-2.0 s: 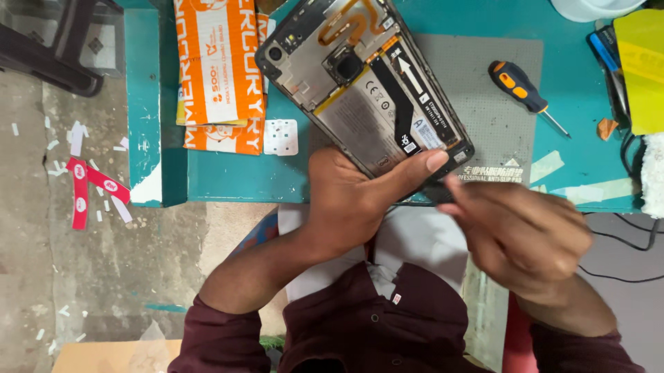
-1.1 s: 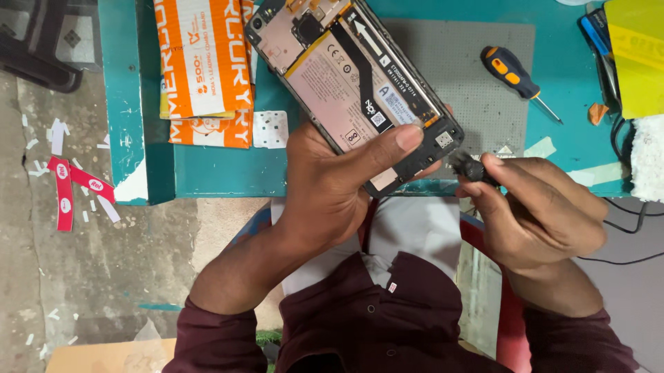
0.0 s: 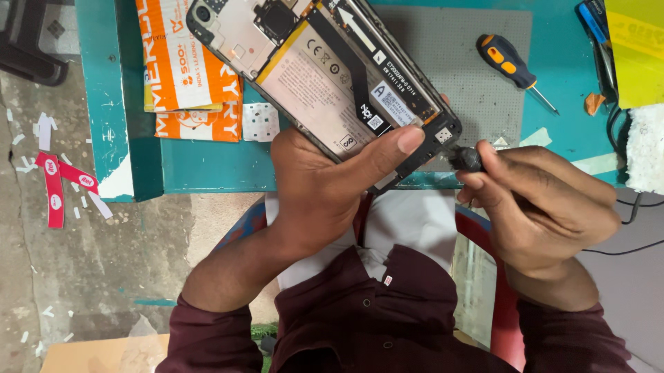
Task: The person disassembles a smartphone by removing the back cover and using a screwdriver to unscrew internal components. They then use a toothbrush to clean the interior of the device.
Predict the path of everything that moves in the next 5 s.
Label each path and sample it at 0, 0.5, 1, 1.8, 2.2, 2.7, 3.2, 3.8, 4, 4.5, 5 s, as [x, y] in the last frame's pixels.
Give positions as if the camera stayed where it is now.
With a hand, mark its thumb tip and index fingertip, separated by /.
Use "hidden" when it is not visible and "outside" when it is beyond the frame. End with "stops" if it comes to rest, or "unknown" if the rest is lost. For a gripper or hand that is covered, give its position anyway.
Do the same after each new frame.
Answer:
opened smartphone with exposed battery: [327, 78] [330, 79] [338, 80] [337, 84] [333, 83] [325, 82] [335, 82] [341, 84] [337, 85] [344, 85] [344, 85]
green and black toothbrush: [477, 168] [477, 165] [472, 165] [497, 174] [479, 169] [480, 168] [474, 167] [475, 162] [478, 184] [453, 176] [440, 168]
left hand: [409, 139]/[406, 131] [411, 138]/[408, 129] [412, 140]/[415, 129] [404, 140]/[408, 129] [402, 139]/[404, 130] [407, 142]/[404, 135] [404, 142]/[410, 135] [406, 140]/[411, 136] [392, 140]/[399, 138] [400, 138]/[410, 131] [398, 135]/[402, 129]
right hand: [472, 162]/[485, 144] [470, 159]/[482, 143] [470, 157]/[479, 147] [488, 165]/[497, 154] [471, 162]/[488, 152] [472, 160]/[491, 148] [470, 159]/[483, 148] [468, 154]/[472, 148] [480, 167]/[482, 163] [448, 167]/[453, 161] [436, 159]/[441, 160]

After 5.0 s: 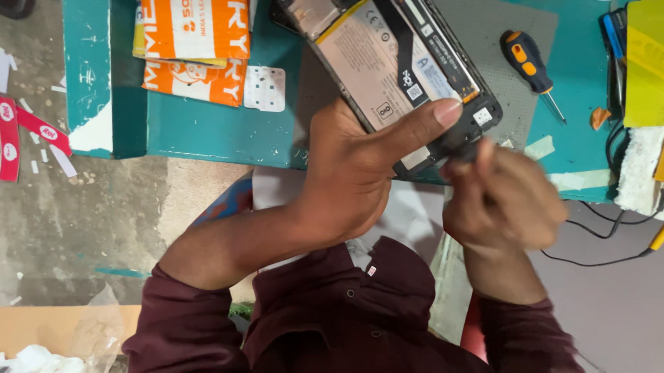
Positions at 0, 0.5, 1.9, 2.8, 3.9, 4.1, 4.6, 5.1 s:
opened smartphone with exposed battery: [389, 52] [376, 43] [370, 50] [379, 59] [387, 62] [384, 64] [404, 67] [405, 58]
green and black toothbrush: [465, 160] [445, 151] [420, 163] [457, 155] [469, 153] [489, 157] [538, 144] [554, 112]
left hand: [442, 115]/[444, 110] [431, 110]/[435, 106] [422, 97]/[427, 94] [416, 94]/[423, 96] [417, 98]/[432, 96] [419, 118]/[430, 108] [448, 139]/[419, 165] [443, 118]/[436, 122]
right hand: [462, 150]/[467, 152] [454, 142]/[443, 160] [432, 149]/[433, 147] [456, 156]/[464, 142] [495, 148]/[495, 137] [498, 149]/[503, 136] [524, 133]/[529, 122] [537, 118]/[523, 104]

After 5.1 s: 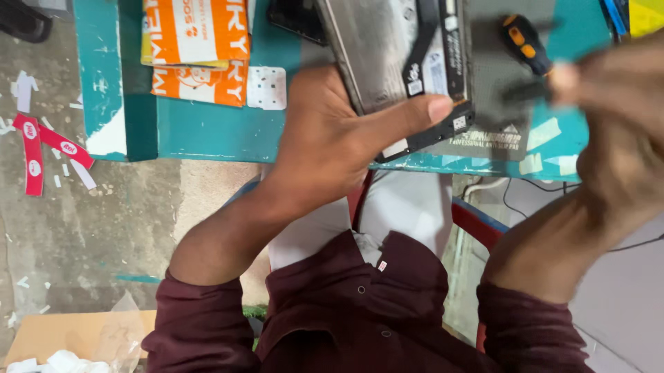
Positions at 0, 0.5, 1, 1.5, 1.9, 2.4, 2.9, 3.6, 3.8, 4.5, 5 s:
opened smartphone with exposed battery: [394, 47] [419, 72] [493, 223] [427, 74] [426, 61] [418, 58] [426, 58] [428, 44] [470, 24] [397, 99] [403, 102]
green and black toothbrush: [545, 91] [572, 86] [588, 82] stops
left hand: [435, 104]/[430, 109] [450, 127]/[459, 115] [472, 231]/[472, 214] [453, 120]/[445, 106] [411, 84]/[405, 98] [413, 83]/[395, 101] [415, 84]/[396, 101] [371, 43]/[360, 41] [363, 41]/[355, 36] [357, 47]/[366, 27] [383, 14]/[388, 9]
right hand: [532, 100]/[517, 87] [632, 57]/[634, 33] [567, 97]/[573, 82] [457, 135]/[448, 104] [466, 102]/[458, 84] [450, 119]/[461, 79] [455, 111]/[474, 64] [428, 96]/[521, 19] [485, 84]/[558, 22] [413, 133]/[460, 49] [529, 79]/[549, 40]

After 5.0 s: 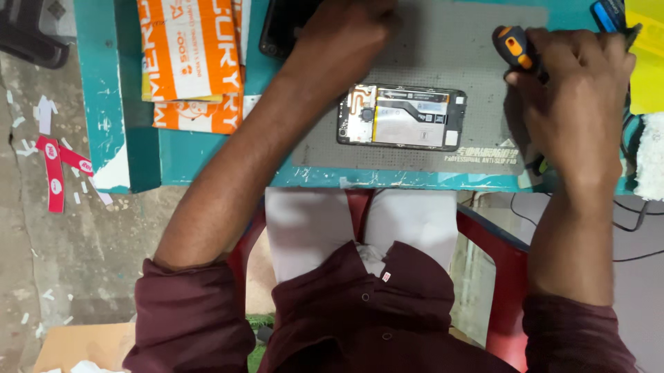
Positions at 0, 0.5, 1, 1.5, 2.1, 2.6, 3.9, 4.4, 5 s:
black and orange screwdriver: [524, 58] [627, 41] [551, 123] [486, 126] [480, 128] [479, 145] [501, 179] [600, 166] [598, 148]
left hand: [373, 34]/[377, 29] [379, 36]/[380, 31] [441, 138]/[446, 128] [443, 138]/[442, 129] [440, 135]/[442, 127] [436, 133]/[433, 128] [452, 156]/[452, 151] [443, 168]/[450, 171] [451, 118]/[462, 122]
right hand: [527, 87]/[542, 47] [627, 58]/[634, 40] [521, 112]/[542, 96] [475, 124]/[474, 93] [462, 118]/[473, 109] [466, 129]/[472, 114] [492, 176]/[491, 143] [564, 175]/[583, 151] [529, 141]/outside

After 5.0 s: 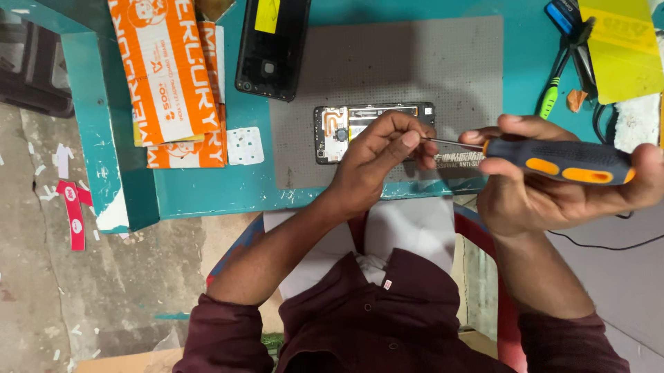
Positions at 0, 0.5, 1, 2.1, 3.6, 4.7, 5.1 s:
black and orange screwdriver: [545, 161] [533, 166] [531, 109] [488, 95] [549, 70] [530, 67] [530, 74]
left hand: [410, 137]/[425, 139] [413, 139]/[427, 141] [427, 133]/[430, 127] [392, 131]/[424, 111] [444, 142]/[431, 108] [437, 140]/[421, 122] [435, 143]/[421, 125]
right hand: [488, 154]/[643, 162] [473, 161]/[624, 178] [470, 128]/[609, 96] [445, 101]/[535, 53] [508, 76]/[535, 60] [481, 88]/[580, 52] [481, 95]/[580, 59]

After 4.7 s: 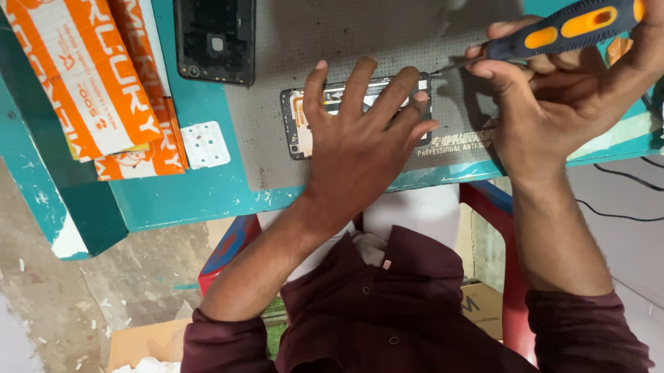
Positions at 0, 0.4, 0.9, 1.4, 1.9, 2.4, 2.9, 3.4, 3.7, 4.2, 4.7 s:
black and orange screwdriver: [553, 33] [553, 41] [551, 50] [550, 61] [558, 69] [552, 68] [548, 69] [518, 78] [485, 69] [477, 68] [484, 72]
left hand: [428, 129]/[408, 108] [427, 133]/[409, 111] [430, 130]/[394, 89] [431, 128]/[391, 82] [433, 129]/[394, 73] [432, 128]/[390, 75] [432, 130]/[389, 77] [431, 129]/[392, 79] [431, 130]/[401, 79] stops
right hand: [487, 58]/[630, 17] [487, 65]/[629, 24] [484, 67]/[614, 26] [486, 74]/[634, 18] [495, 85]/[647, 45] [492, 83]/[622, 45] [488, 85]/[625, 46] [462, 91]/[587, 60] [434, 109]/[537, 35] [447, 91]/[517, 40] [424, 85]/[527, 13]

